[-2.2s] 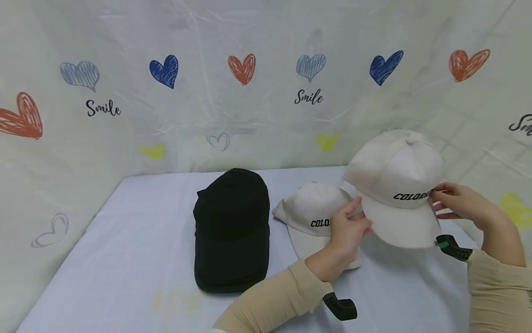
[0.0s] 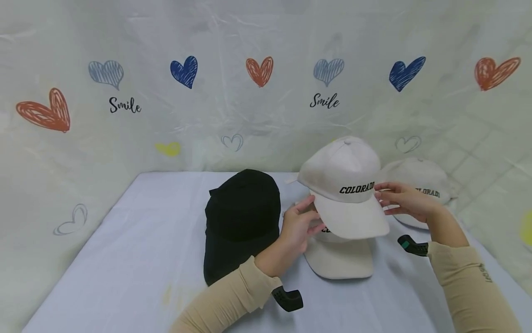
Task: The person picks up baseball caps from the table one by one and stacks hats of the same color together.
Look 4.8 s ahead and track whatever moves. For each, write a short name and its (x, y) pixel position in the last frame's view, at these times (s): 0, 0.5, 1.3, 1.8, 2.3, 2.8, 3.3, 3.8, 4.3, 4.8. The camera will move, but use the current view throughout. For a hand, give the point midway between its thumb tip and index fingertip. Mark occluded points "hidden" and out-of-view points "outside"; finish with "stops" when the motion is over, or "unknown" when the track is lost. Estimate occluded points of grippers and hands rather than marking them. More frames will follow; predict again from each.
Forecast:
white Colorado baseball cap: (344, 185) (340, 187) (334, 193) (332, 198) (334, 205) (335, 212) (336, 217) stops
left hand: (325, 205) (320, 206) (316, 216) (315, 221) (317, 227) stops
right hand: (382, 191) (379, 196) (370, 202) (369, 206) (371, 212) (372, 219) (372, 224) (372, 225) (373, 225) (379, 224)

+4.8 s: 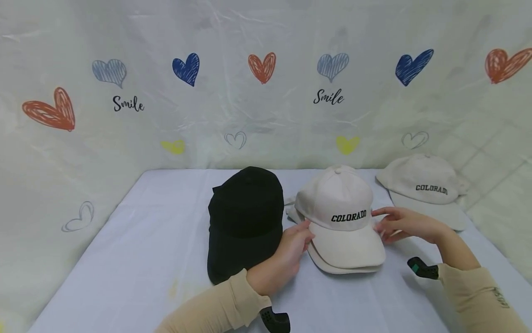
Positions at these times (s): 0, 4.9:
white Colorado baseball cap: (340, 215) (350, 207)
left hand: (321, 228) (413, 206)

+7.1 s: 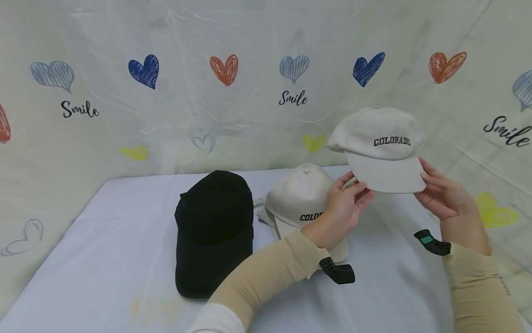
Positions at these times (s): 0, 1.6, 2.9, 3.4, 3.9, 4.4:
cream Colorado baseball cap: (382, 149) (326, 150) (303, 165) (304, 169) (307, 175) (310, 183)
left hand: (370, 176) (317, 180) (295, 192) (293, 199) (298, 207) (302, 218)
right hand: (428, 167) (369, 164) (349, 174) (348, 178) (352, 184) (355, 193)

